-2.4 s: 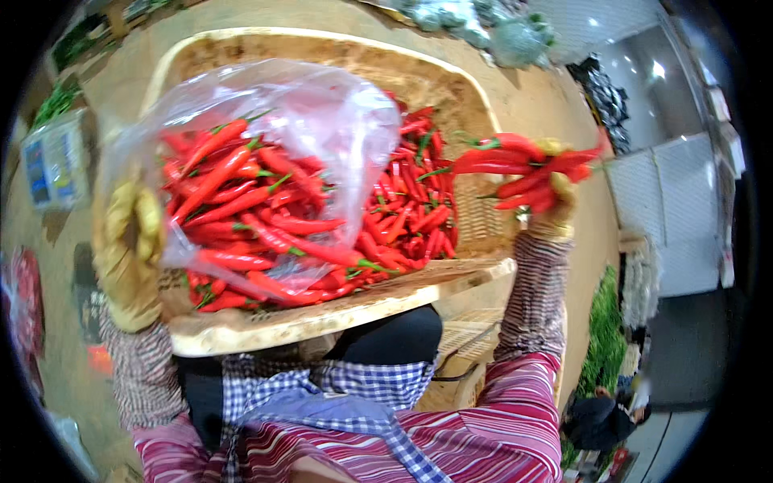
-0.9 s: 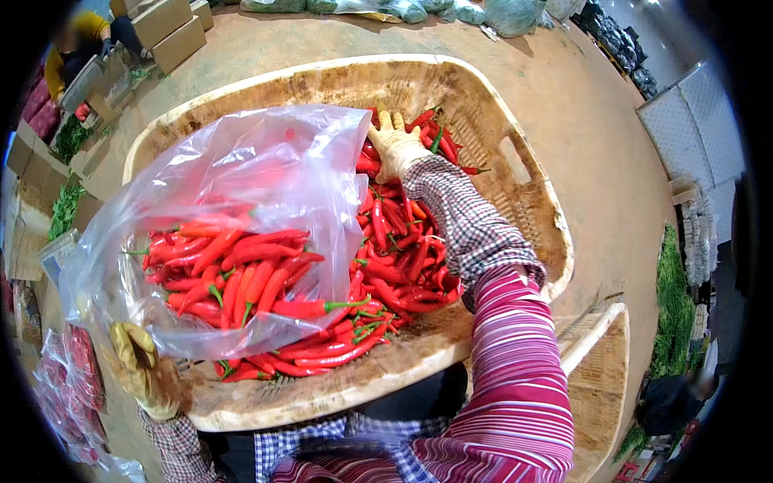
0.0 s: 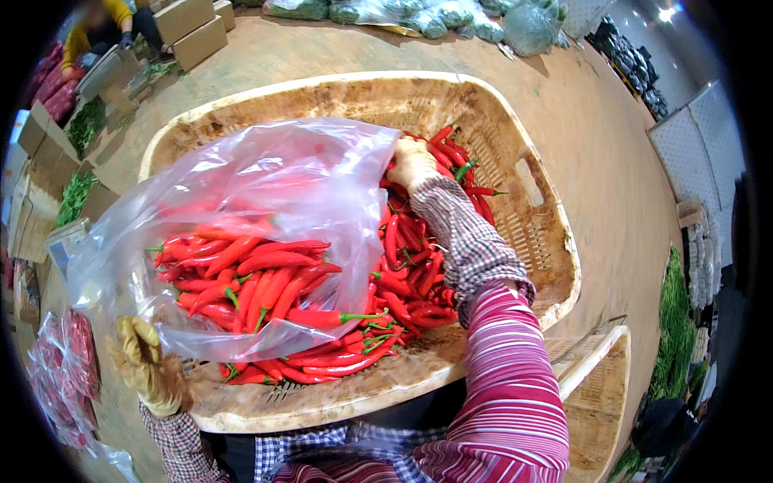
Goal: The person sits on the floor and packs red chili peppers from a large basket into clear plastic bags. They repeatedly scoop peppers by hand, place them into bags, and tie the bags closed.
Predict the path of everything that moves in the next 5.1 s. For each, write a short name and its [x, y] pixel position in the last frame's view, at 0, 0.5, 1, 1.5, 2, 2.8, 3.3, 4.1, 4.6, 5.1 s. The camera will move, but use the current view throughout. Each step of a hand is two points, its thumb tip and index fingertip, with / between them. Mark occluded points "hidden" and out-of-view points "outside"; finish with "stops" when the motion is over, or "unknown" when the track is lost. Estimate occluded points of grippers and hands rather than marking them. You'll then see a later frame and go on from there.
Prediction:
clear plastic bag of red chilies: [242, 245] [242, 252] [142, 335] [197, 277] [241, 242] [240, 242] [239, 245] [167, 308] [230, 254] [235, 248]
handful of red chilies: [413, 159] [535, 124] [189, 179] hidden hidden hidden hidden hidden hidden hidden
handful of red chilies: hidden hidden hidden hidden [421, 157] [428, 157] [536, 137] [235, 229] stops
left hand: [129, 347]/[122, 319] [131, 318]/[128, 294] [32, 303]/[37, 271] [60, 320]/[72, 297] [133, 328]/[125, 300] [143, 333]/[141, 312] [143, 317]/[143, 295] [44, 309]/[52, 257] [132, 331]/[132, 302] [137, 341]/[127, 304]
right hand: [396, 169]/[391, 142] [520, 158]/[519, 132] [208, 283]/[179, 202] [373, 80]/[355, 74] [401, 192]/[406, 131] [434, 183]/[425, 142] [567, 146]/[557, 107] [239, 239]/[193, 187] [424, 232]/[427, 176] [433, 232]/[432, 195]

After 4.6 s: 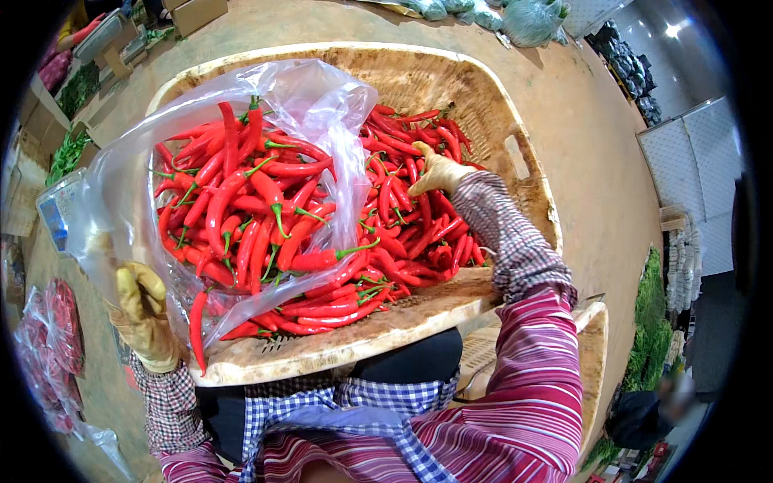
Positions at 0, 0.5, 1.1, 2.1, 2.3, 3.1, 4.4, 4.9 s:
clear plastic bag of red chilies: [232, 199] [237, 194] [234, 199] [203, 218] [224, 207] [236, 199] [220, 213] [236, 215]
handful of red chilies: [432, 175] [436, 168] [470, 160] [210, 197] [210, 197] [210, 197] hidden hidden
handful of red chilies: hidden hidden hidden hidden [399, 173] [409, 160] [265, 173] [265, 173]
left hand: [128, 278]/[129, 250] [133, 286]/[123, 251] [132, 281]/[133, 255] [42, 244]/[60, 230] [89, 288]/[103, 267] [120, 281]/[130, 262] [70, 290]/[74, 256] [111, 294]/[99, 268]
right hand: [414, 195]/[418, 144] [421, 198]/[422, 164] [466, 176]/[459, 141] [375, 80]/[363, 75] [400, 199]/[395, 154] [415, 186]/[412, 175] [451, 212]/[455, 189] [418, 252]/[413, 226]

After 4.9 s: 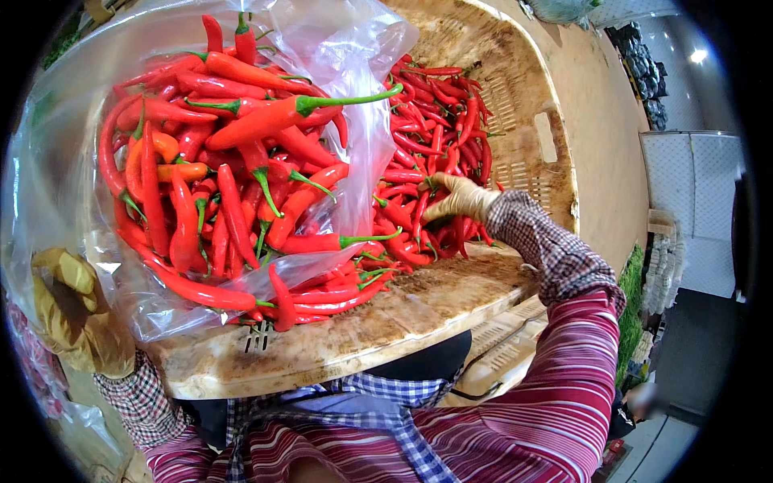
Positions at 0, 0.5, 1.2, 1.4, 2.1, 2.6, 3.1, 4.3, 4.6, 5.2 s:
clear plastic bag of red chilies: [217, 169] [220, 165] [129, 215] [89, 274] [159, 225] [175, 203] [213, 93] [56, 360] [90, 397] [83, 396]
handful of red chilies: [437, 205] [460, 188] [688, 137] [139, 139] hidden hidden hidden hidden hidden hidden
left hand: [67, 294]/[52, 257] [56, 299]/[55, 247] [15, 273]/[22, 228] unknown
right hand: [426, 222]/[420, 190] [465, 189]/[457, 171] [712, 155]/[660, 54] [192, 32]/[167, 18] [314, 285]/[334, 273] [358, 55]/[377, 66] [550, 76]/[550, 70] unknown

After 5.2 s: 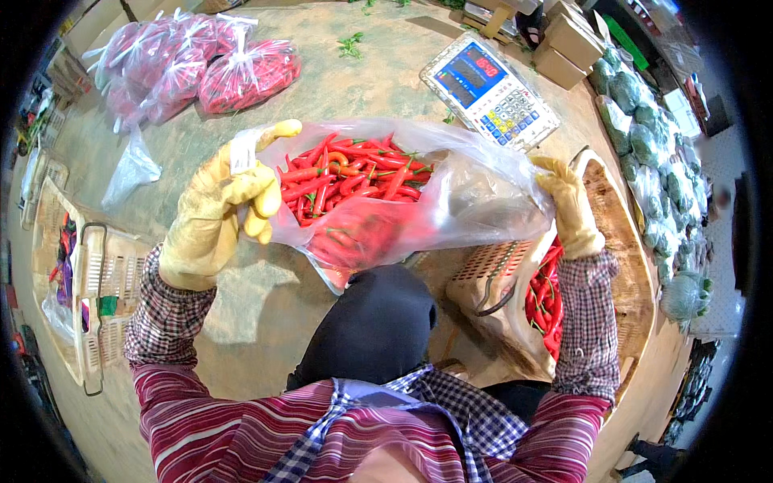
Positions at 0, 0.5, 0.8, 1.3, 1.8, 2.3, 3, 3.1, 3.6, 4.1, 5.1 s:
clear plastic bag of red chilies: [368, 197] [373, 177] [407, 191] [412, 195] [406, 190] [402, 189] [363, 188] [367, 185] [415, 192] [424, 197] [426, 191]
handful of red chilies: hidden hidden hidden [565, 236] [567, 240] [637, 274] [376, 160] [370, 175] hidden hidden hidden
handful of red chilies: hidden hidden hidden hidden hidden hidden hidden hidden hidden [539, 233] [550, 217]
left hand: [263, 168]/[285, 136] [283, 172]/[293, 135] [278, 157]/[278, 120] [329, 165]/[325, 126] [292, 163]/[290, 128] [297, 162]/[297, 125] [275, 178]/[295, 122] [276, 177]/[294, 125] [320, 168]/[323, 133] [322, 165]/[320, 132] [319, 174]/[319, 138]
right hand: [539, 177]/[533, 161] [448, 226]/[422, 182] [633, 228]/[626, 199] [542, 244]/[573, 221] [553, 259]/[566, 233] [626, 293]/[631, 281] [394, 155]/[395, 145] [421, 148]/[416, 141] [595, 270]/[595, 257] [513, 251]/[550, 216] [526, 230]/[540, 218]

